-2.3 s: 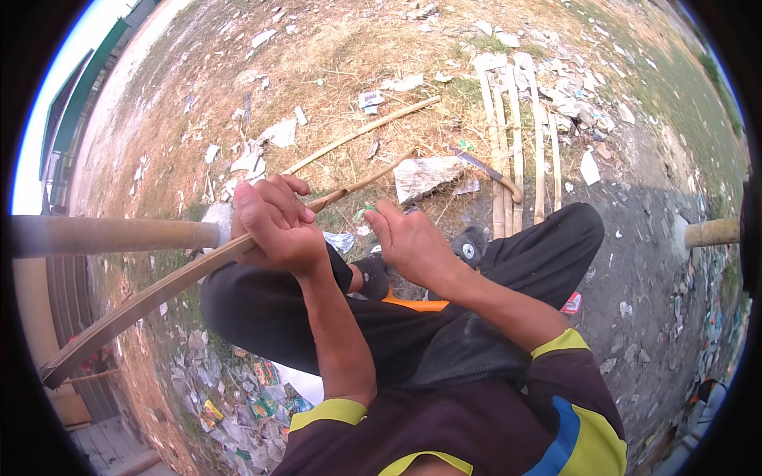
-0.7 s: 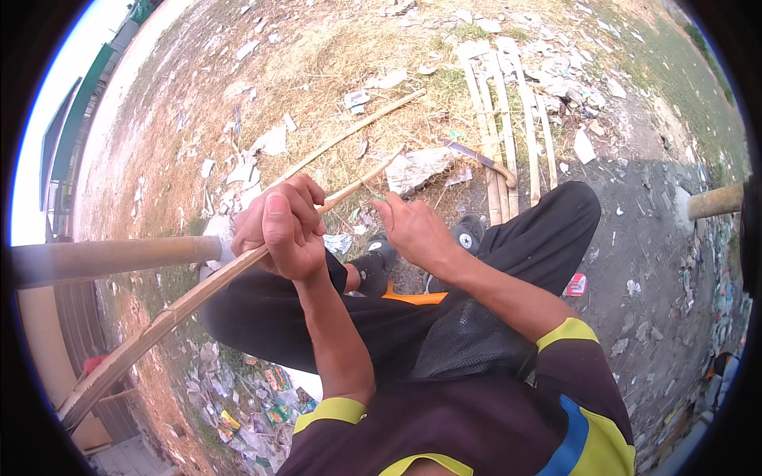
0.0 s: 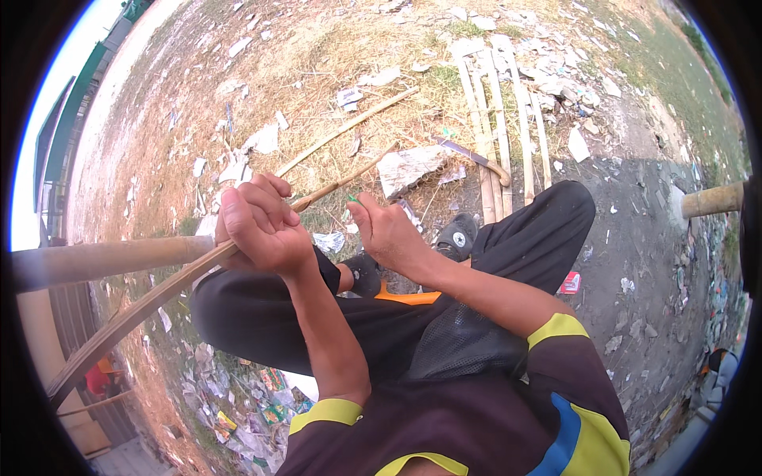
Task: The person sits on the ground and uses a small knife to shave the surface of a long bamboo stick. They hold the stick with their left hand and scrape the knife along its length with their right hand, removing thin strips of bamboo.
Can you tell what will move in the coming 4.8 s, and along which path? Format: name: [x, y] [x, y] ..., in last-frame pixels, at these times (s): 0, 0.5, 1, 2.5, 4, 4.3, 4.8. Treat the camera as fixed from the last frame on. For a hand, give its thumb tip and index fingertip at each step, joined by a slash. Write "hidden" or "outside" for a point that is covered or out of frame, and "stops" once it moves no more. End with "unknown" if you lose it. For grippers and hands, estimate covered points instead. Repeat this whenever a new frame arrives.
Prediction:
long split bamboo stick: [302, 203] [296, 206] [304, 201] [297, 202] [306, 221] [310, 213] [343, 208]
small green-handled knife: [352, 199] [365, 189] [398, 174] [385, 162] [347, 211] [423, 201] [353, 199]
left hand: [224, 195]/[256, 230] [216, 195]/[251, 229] [218, 191]/[254, 226] [213, 201]/[250, 227] [261, 219]/[272, 241] [259, 205]/[270, 236] [310, 237]/[307, 251]
right hand: [359, 201]/[371, 206] [366, 196]/[377, 201] [395, 178]/[407, 184] [390, 165]/[398, 169] [349, 219]/[366, 221] [413, 199]/[425, 202] [367, 205]/[376, 227]

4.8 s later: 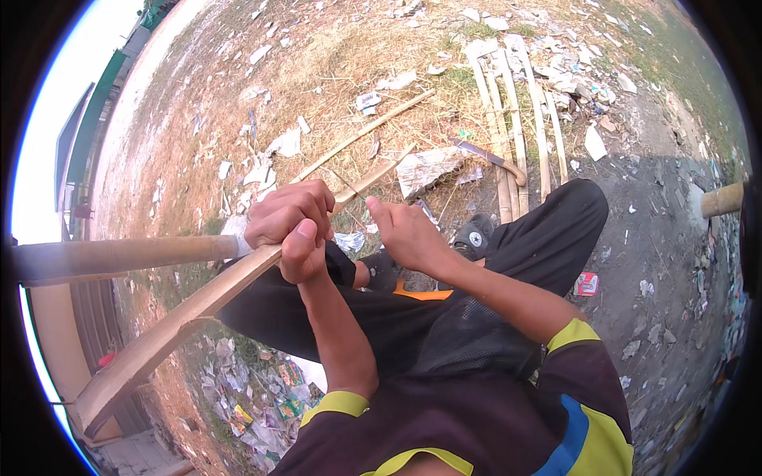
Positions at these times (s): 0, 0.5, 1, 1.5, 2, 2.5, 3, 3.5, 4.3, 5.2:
long split bamboo stick: [339, 200] [340, 207] [317, 210] [323, 204] [312, 207] [320, 200] [324, 199] [330, 200] [333, 200] [346, 194]
small green-handled knife: [361, 196] [421, 191] [368, 193] [344, 203] [423, 190] [377, 200] [352, 207] [370, 200] stops
left hand: [309, 224]/[309, 239] [305, 223]/[308, 238] [278, 220]/[285, 240] [279, 213]/[291, 240] [266, 210]/[279, 236] [276, 200]/[291, 228] [280, 203]/[295, 231] [293, 202]/[303, 228] [295, 203]/[303, 227] [297, 192]/[307, 221]
right hand: [372, 201]/[383, 223] [417, 190]/[426, 207] [383, 200]/[399, 218] [352, 207]/[364, 228] [424, 184]/[434, 203] [383, 206]/[392, 215] [360, 213]/[367, 231] [377, 205]/[386, 225] [374, 203]/[387, 230] [380, 208]/[393, 228]

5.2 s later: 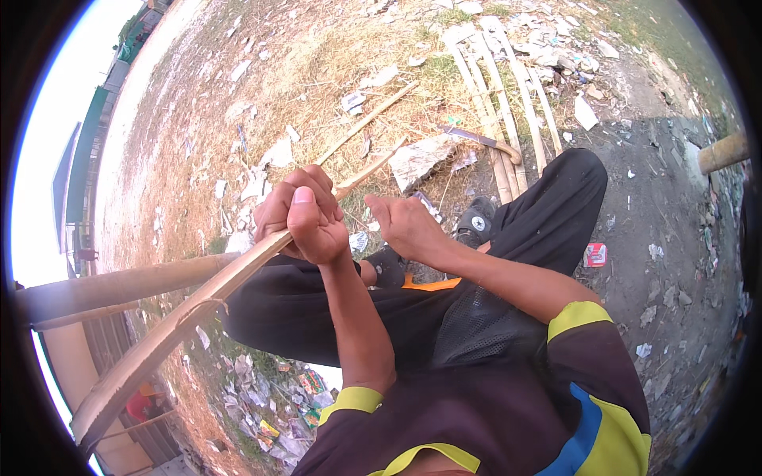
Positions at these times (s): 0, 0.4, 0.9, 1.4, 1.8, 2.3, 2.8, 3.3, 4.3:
long split bamboo stick: [341, 190] [278, 201] [299, 192] [323, 184] [320, 184] [321, 184] [313, 190] [327, 193] [304, 203]
small green-handled knife: [364, 198] [381, 170] [339, 188] [361, 177] [350, 186] [337, 181] [326, 191] [348, 181] [407, 170]
left hand: [291, 194]/[304, 223] [196, 195]/[238, 225] [216, 193]/[251, 222] [260, 180]/[269, 220] [242, 187]/[269, 220] [257, 185]/[269, 222] [249, 187]/[265, 220] [271, 185]/[281, 223] [238, 189]/[261, 221]
right hand: [379, 203]/[394, 223] [385, 170]/[401, 203] [349, 189]/[363, 207] [363, 185]/[373, 198] [368, 188]/[369, 198] [352, 190]/[366, 209] [343, 199]/[355, 215] [355, 184]/[373, 210] [411, 175]/[423, 196]

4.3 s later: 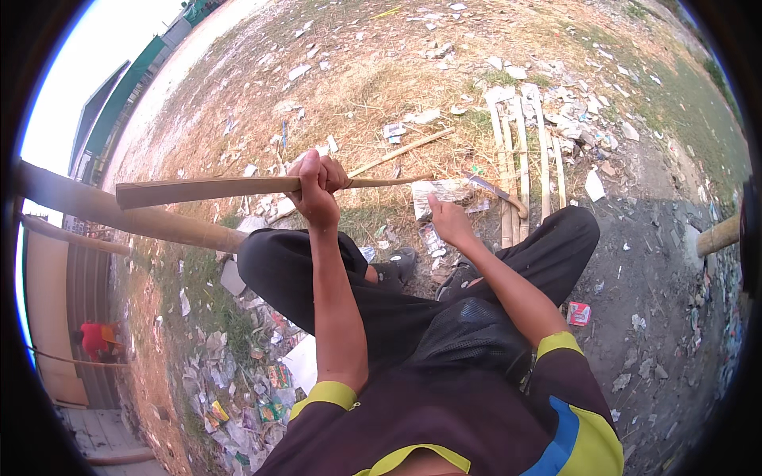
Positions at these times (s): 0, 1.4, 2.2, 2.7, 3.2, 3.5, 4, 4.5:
long split bamboo stick: [354, 183] [347, 171] [345, 159] [365, 184] [356, 180] [351, 180] [352, 187] [346, 195]
small green-handled knife: [430, 195] [430, 188] [400, 176] [388, 196] [398, 200] [398, 205] [386, 204] [376, 204]
left hand: [307, 155]/[314, 186] [281, 154]/[301, 186] [316, 146]/[309, 162] [321, 181]/[333, 203] [350, 182]/[348, 199] [355, 183]/[352, 199] [324, 186]/[332, 213] [313, 186]/[326, 211]
right hand: [433, 199]/[437, 221] [427, 188]/[437, 203] [406, 181]/[409, 195] [393, 203]/[401, 212] [398, 206]/[408, 211] [399, 206]/[406, 215] [389, 208]/[399, 212] [377, 211]/[388, 214]

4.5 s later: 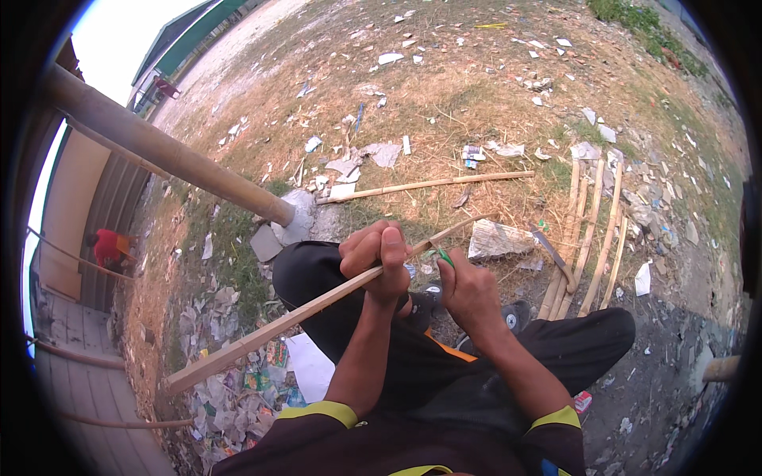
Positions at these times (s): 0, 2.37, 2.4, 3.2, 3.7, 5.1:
long split bamboo stick: [418, 249] [422, 240] [424, 238] [424, 238] [431, 241] [416, 233]
small green-handled knife: [442, 253] [463, 230] [467, 229] [449, 235] [458, 239] [475, 222]
left hand: [384, 227]/[389, 255] [396, 225]/[384, 247] [397, 225]/[386, 247] [398, 238]/[383, 247] [409, 247]/[392, 250] [380, 217]/[377, 238]
right hand: [440, 262]/[450, 268] [472, 237]/[469, 249] [477, 237]/[476, 249] [461, 243]/[460, 263] [465, 248]/[465, 262] [482, 232]/[477, 252]

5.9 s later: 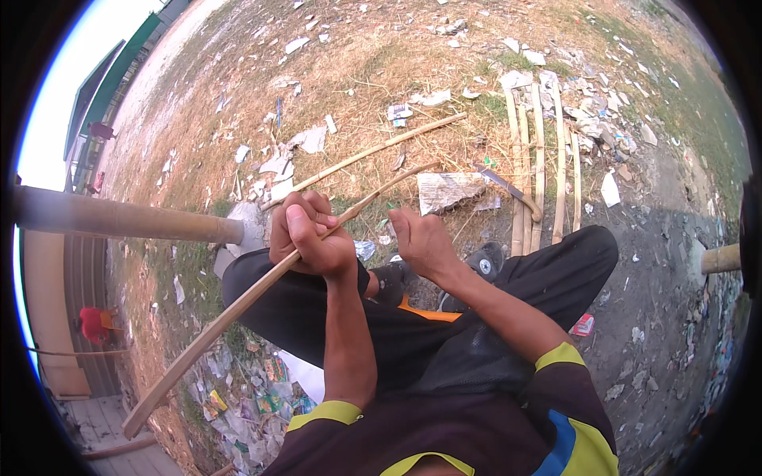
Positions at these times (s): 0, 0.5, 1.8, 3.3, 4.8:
long split bamboo stick: [344, 218] [334, 213] [346, 214] [351, 214] [369, 213]
small green-handled knife: [389, 211] [400, 191] [382, 221] [406, 198] [391, 202]
left hand: [290, 203]/[306, 229] [283, 203]/[301, 227] [309, 225]/[305, 237] [316, 226]/[309, 234] [343, 242]/[329, 238]
right hand: [398, 206]/[406, 223] [403, 196]/[409, 209] [394, 219]/[401, 237] [412, 193]/[420, 213] [398, 208]/[410, 235]

